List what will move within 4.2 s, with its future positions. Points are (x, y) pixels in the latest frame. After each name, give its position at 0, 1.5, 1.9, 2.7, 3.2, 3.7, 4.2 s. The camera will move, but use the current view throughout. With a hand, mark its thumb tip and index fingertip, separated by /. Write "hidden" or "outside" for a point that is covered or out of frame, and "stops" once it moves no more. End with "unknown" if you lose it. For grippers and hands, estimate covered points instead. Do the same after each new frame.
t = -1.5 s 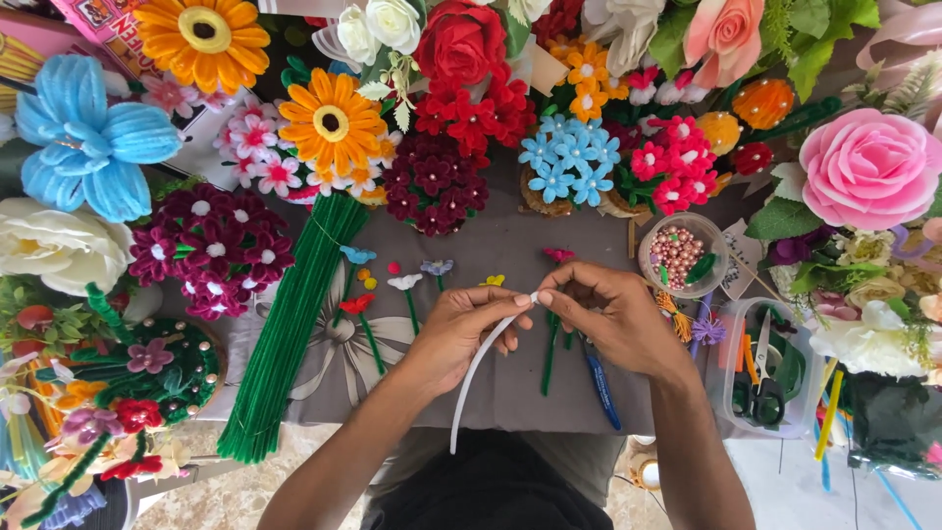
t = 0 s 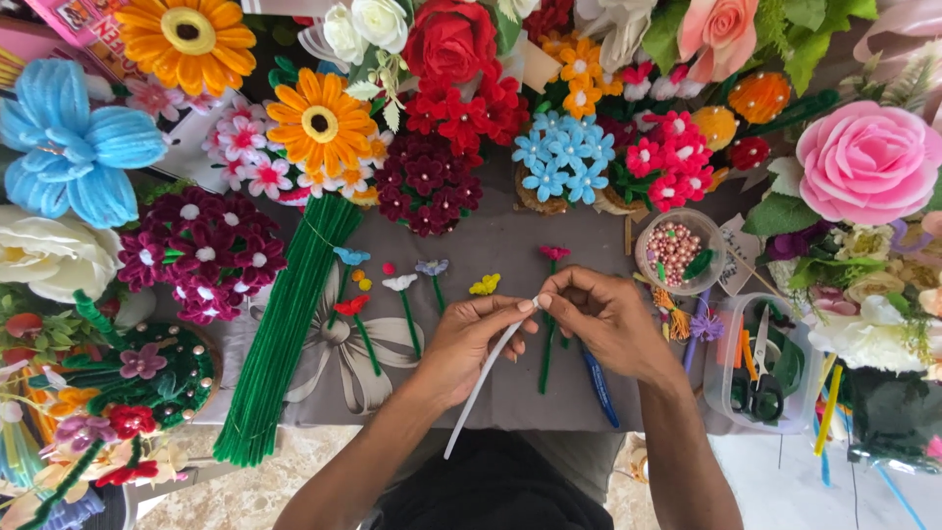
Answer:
white pipe cleaner: (480, 378) (513, 387) (513, 386) (508, 404) (511, 398) (528, 405) (526, 408)
small white pipe cleaner coil: (536, 302) (586, 304) (589, 306) (601, 322) stops
blue-handled wire cutters: (599, 383) (617, 357) (618, 355) (631, 366) stops
left hand: (531, 309)/(538, 308) (577, 311)/(582, 313) (578, 312)/(581, 316) (593, 323)/(593, 328) (586, 321)/(589, 325) stops
right hand: (544, 297)/(537, 304) (619, 382)/(605, 348) (619, 375)/(606, 347) (619, 375)/(619, 385) (616, 374)/(619, 369) (616, 369)/(613, 373) (615, 370)/(613, 373)

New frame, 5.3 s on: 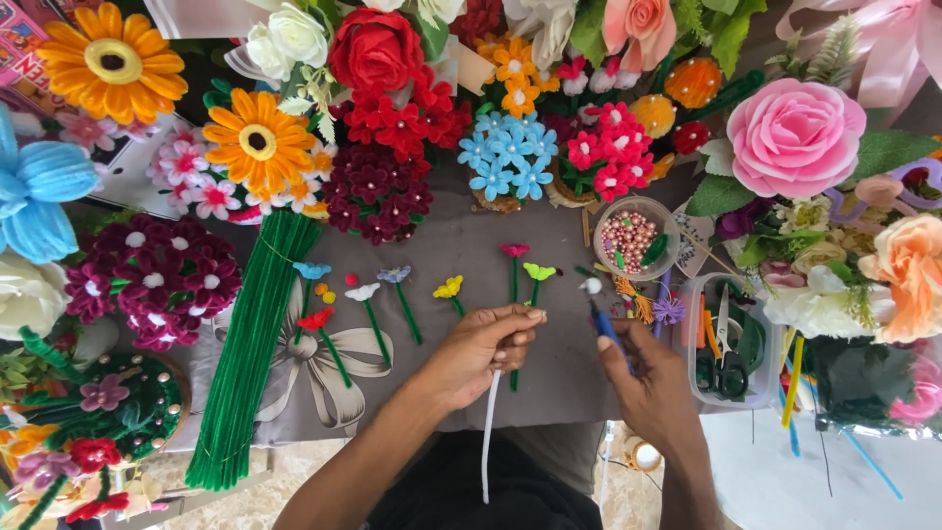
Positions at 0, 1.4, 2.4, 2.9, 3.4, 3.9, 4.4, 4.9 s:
white pipe cleaner: (490, 406) (501, 387) (480, 380) (453, 372) (445, 371) (436, 384) (426, 396) (420, 409)
small white pipe cleaner coil: (593, 286) hidden (516, 305) (499, 310) (492, 314) (489, 338) (470, 335) (433, 276)
blue-handled wire cutters: (605, 327) (571, 324) (536, 339) stops
left hand: (539, 315)/(545, 323) (525, 304)/(530, 303) (510, 304)/(516, 299) (500, 307)/(500, 306) (491, 313)/(489, 314) (488, 335)/(484, 338) (467, 337)/(468, 340) (446, 339)/(455, 327)
right hand: (602, 342)/(595, 348) (556, 340)/(604, 314) (511, 314)/(512, 292) (500, 317)/(496, 299) (499, 321)/(486, 308) (497, 339)/(480, 332) (474, 343)/(456, 333) (436, 275)/(434, 265)

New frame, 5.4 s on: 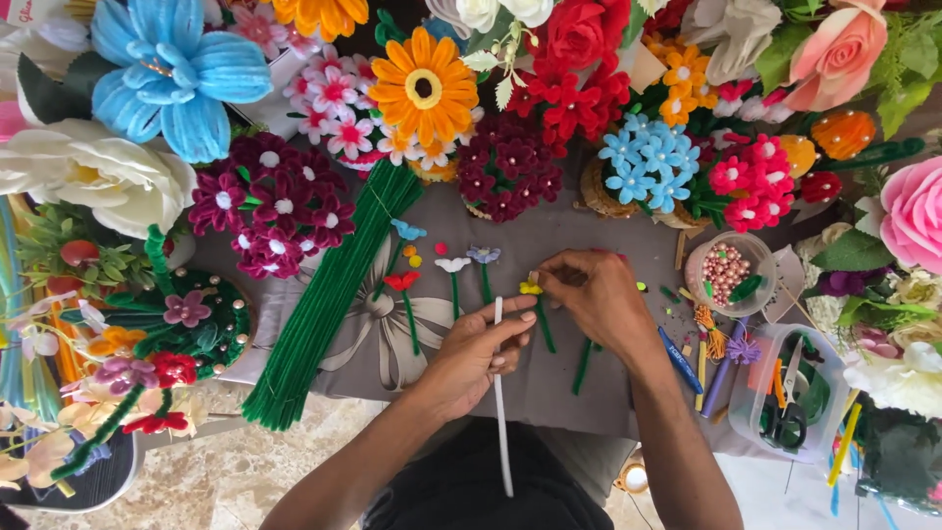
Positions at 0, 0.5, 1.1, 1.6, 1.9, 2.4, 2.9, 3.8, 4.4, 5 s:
white pipe cleaner: (499, 395) (505, 369) (515, 362) (516, 364) (514, 365) (520, 364) (522, 366) (518, 363) stops
small white pipe cleaner coil: (533, 275) (556, 273) (559, 287) (561, 292) (561, 294) (567, 293) (564, 292) (560, 289) stops
small yellow flower with green stem: (530, 287) (548, 287) (556, 284) (558, 294) (559, 295) (564, 292) (567, 292) (558, 289) stops
small lime-green flower with green stem: (640, 286) (640, 286) (640, 286) (640, 286) (640, 286) (640, 286) (640, 286) (640, 286) (631, 295) (593, 299)
left hand: (533, 320)/(537, 300) (528, 287)/(539, 274) (547, 284)/(550, 268) (558, 291)/(559, 274) (547, 293)/(552, 280) (547, 279)/(561, 290) (550, 286)/(562, 298) (549, 292)/(552, 275) (546, 295)/(551, 278) (537, 291)/(544, 275)
right hand: (536, 274)/(536, 276) (560, 280)/(557, 267) (573, 292)/(563, 280) (569, 295)/(575, 279) (584, 289)/(583, 273) (588, 301)/(585, 284) (583, 306)/(577, 288) (636, 300)/(647, 280) (630, 308)/(631, 297) (597, 305)/(595, 299)

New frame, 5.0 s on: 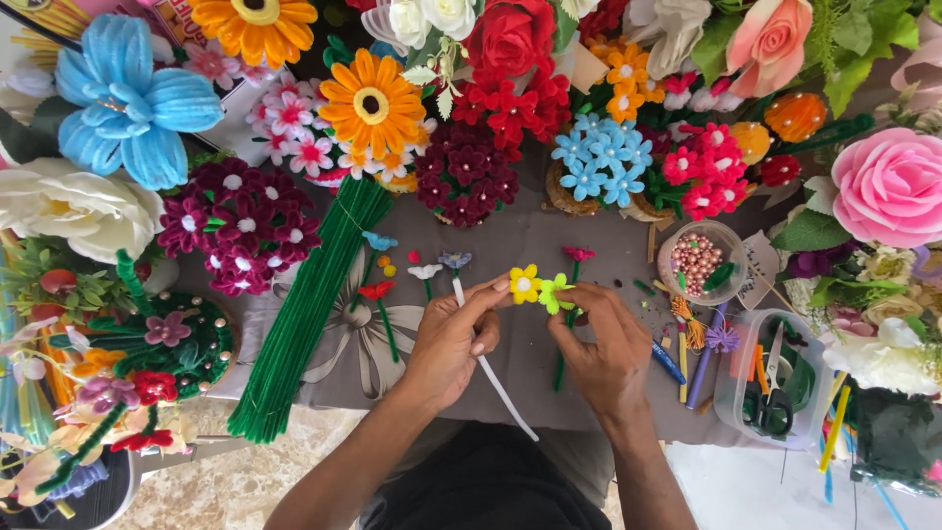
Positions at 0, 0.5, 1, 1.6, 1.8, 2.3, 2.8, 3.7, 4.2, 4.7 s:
white pipe cleaner: (484, 365) (483, 361) (478, 361) (492, 370) (493, 371) (489, 368) (486, 372) (502, 383) stops
small white pipe cleaner coil: (524, 284) (516, 277) (507, 274) (533, 293) (536, 297) (545, 307) hidden hidden hidden (558, 313)
small yellow flower with green stem: (524, 284) (517, 277) (507, 275) (536, 290) (538, 291) (527, 287) (519, 296) (497, 290) stops
small lime-green flower with green stem: (555, 293) (541, 287) (528, 297) (537, 312) (539, 312) (530, 309) (529, 303) (550, 309) stops
left hand: (504, 290)/(513, 275) (497, 283)/(505, 267) (487, 281)/(497, 266) (525, 293)/(529, 279) (523, 298)/(526, 282) (512, 289)/(513, 273) (503, 294)/(504, 272) (542, 315)/(540, 298) (548, 319)/(546, 300) (554, 327)/(546, 304)
right hand: (562, 299)/(557, 293) (537, 307)/(540, 293) (530, 313)/(527, 304) (542, 305)/(541, 290) (539, 308)/(538, 295) (545, 314)/(548, 306) (540, 318)/(535, 312) (570, 325)/(571, 314) (571, 319)/(566, 310) (571, 323)/(577, 313)

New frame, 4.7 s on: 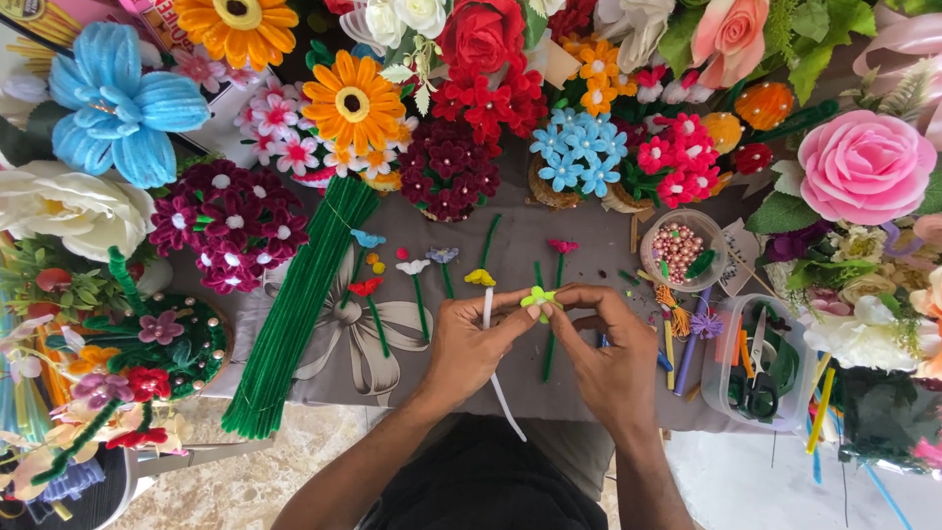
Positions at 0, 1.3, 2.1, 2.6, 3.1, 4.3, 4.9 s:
white pipe cleaner: (492, 371) (488, 366) (471, 369) (439, 364) (421, 379) (376, 387) (431, 386)
small white pipe cleaner coil: (540, 300) (536, 309) (510, 300) (475, 286) (454, 299) hidden hidden
small lime-green flower with green stem: (537, 299) (536, 309) (510, 300) (475, 286) (454, 299) (436, 301) (439, 298)
left hand: (536, 314)/(530, 293) (527, 296)/(540, 294) (485, 289)/(500, 299) (455, 270)/(483, 273) (431, 282)/(429, 304) (367, 306)/(402, 295) (417, 294)/(458, 291)
right hand: (551, 309)/(557, 299) (588, 321)/(583, 295) unknown

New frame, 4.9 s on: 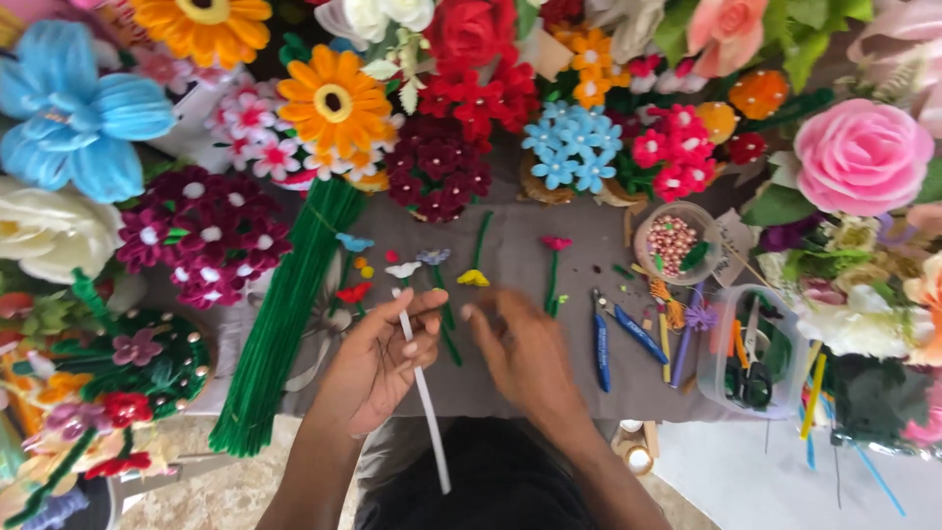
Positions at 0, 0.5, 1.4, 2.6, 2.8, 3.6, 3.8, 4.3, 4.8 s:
white pipe cleaner: (424, 392) (512, 357) (772, 364) (764, 358) (763, 350) (768, 347) (767, 346) (771, 343) (764, 331)
small magenta flower with green stem: (555, 243) (555, 243) (555, 243) (555, 243) (555, 243) (554, 240) (553, 240) (558, 240) (589, 287)
left hand: (406, 298)/(448, 293) (492, 275)/(532, 276) (550, 360)/(551, 348) (565, 344)/(559, 325) (566, 307)/(550, 289) (568, 257)/(544, 261) (562, 253)/(547, 255) (559, 254)/(554, 254) (589, 305)/(590, 295)
right hand: (467, 311)/(477, 310) (533, 408)/(521, 402) (790, 434)/(794, 436) (777, 391)/(781, 387) (779, 390)/(782, 389) (778, 383)/(782, 381) (776, 380)/(783, 377) (768, 373)/(781, 363) (734, 366)/(743, 371)

